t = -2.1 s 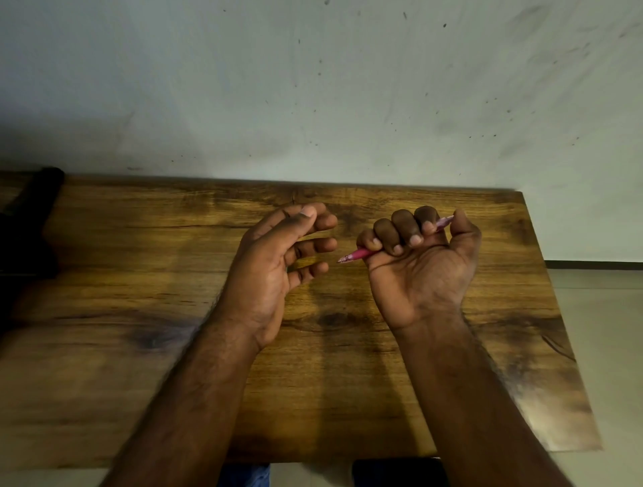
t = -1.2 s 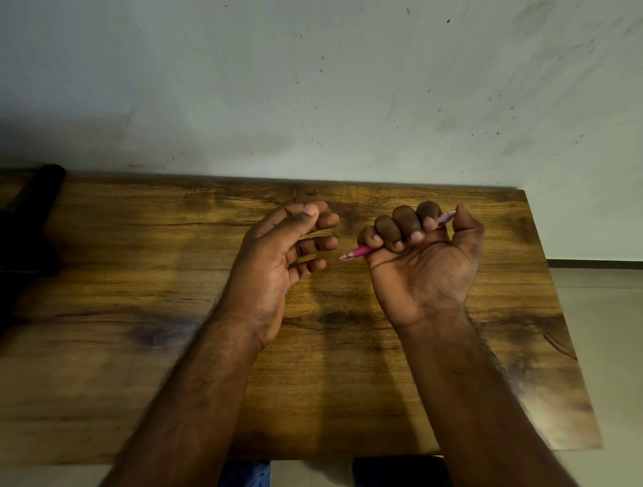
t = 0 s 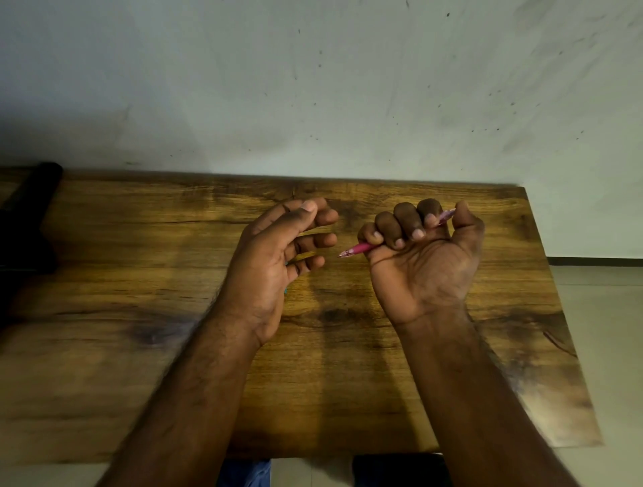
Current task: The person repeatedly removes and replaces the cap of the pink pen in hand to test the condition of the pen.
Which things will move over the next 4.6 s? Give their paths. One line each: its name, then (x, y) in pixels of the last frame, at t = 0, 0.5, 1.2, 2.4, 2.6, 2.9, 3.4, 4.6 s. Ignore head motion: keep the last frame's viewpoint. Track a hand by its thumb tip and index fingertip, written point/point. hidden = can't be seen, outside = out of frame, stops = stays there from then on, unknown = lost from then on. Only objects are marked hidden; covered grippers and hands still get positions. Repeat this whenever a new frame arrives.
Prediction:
left hand: (308, 210)/(328, 204) (311, 213)/(327, 211) (291, 194)/(324, 208) (292, 194)/(323, 201) (293, 195)/(322, 200) (298, 199)/(324, 203) (300, 202)/(326, 204) (300, 205)/(325, 203)

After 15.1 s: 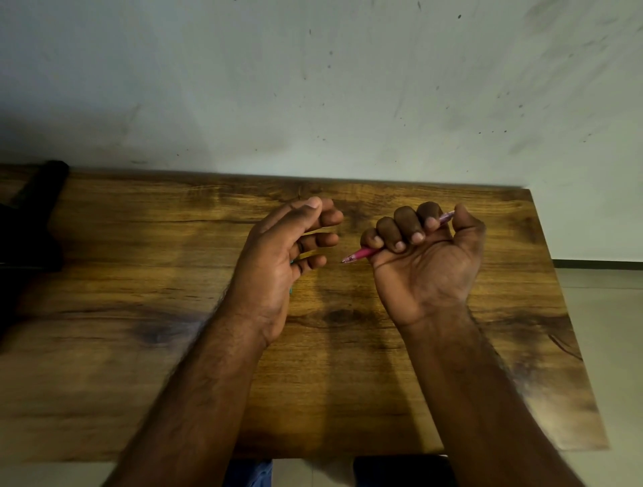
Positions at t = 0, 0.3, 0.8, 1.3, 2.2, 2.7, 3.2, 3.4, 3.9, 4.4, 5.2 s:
left hand: (311, 206)/(332, 205) (312, 207)/(333, 206) (312, 208)/(333, 206) (312, 207)/(335, 206) (324, 214)/(341, 213) (325, 214)/(344, 214) (323, 214)/(342, 213) (323, 214)/(342, 212) (315, 209)/(335, 208) stops
right hand: (452, 204)/(427, 227) (452, 205)/(427, 226) (449, 204)/(425, 227) (453, 203)/(426, 224) (443, 197)/(418, 223) (446, 200)/(419, 223) (446, 199)/(420, 225) (446, 196)/(416, 224) (445, 197)/(413, 221) (448, 194)/(415, 220) (432, 195)/(401, 221)

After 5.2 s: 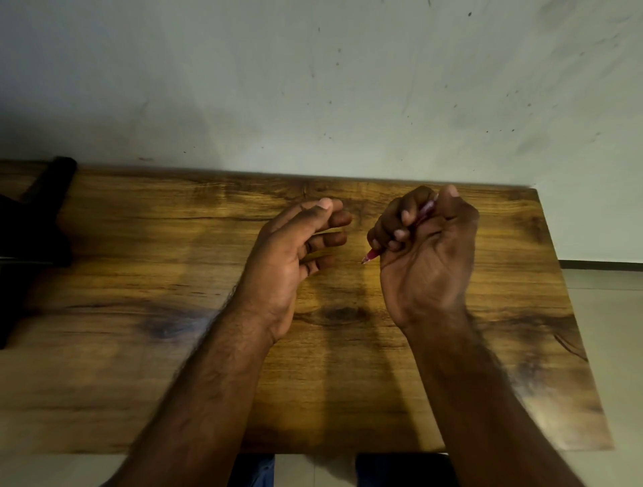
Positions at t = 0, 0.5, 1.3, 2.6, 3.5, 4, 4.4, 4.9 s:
left hand: (322, 206)/(341, 207) (320, 205)/(340, 204) (322, 206)/(342, 204) (323, 206)/(343, 206) (322, 213)/(330, 202) (336, 255)/(326, 224) (342, 261)/(327, 228) (343, 260)/(326, 230)
right hand: (440, 193)/(408, 220) (442, 191)/(411, 222) (464, 203)/(438, 226) (462, 208)/(441, 227) stops

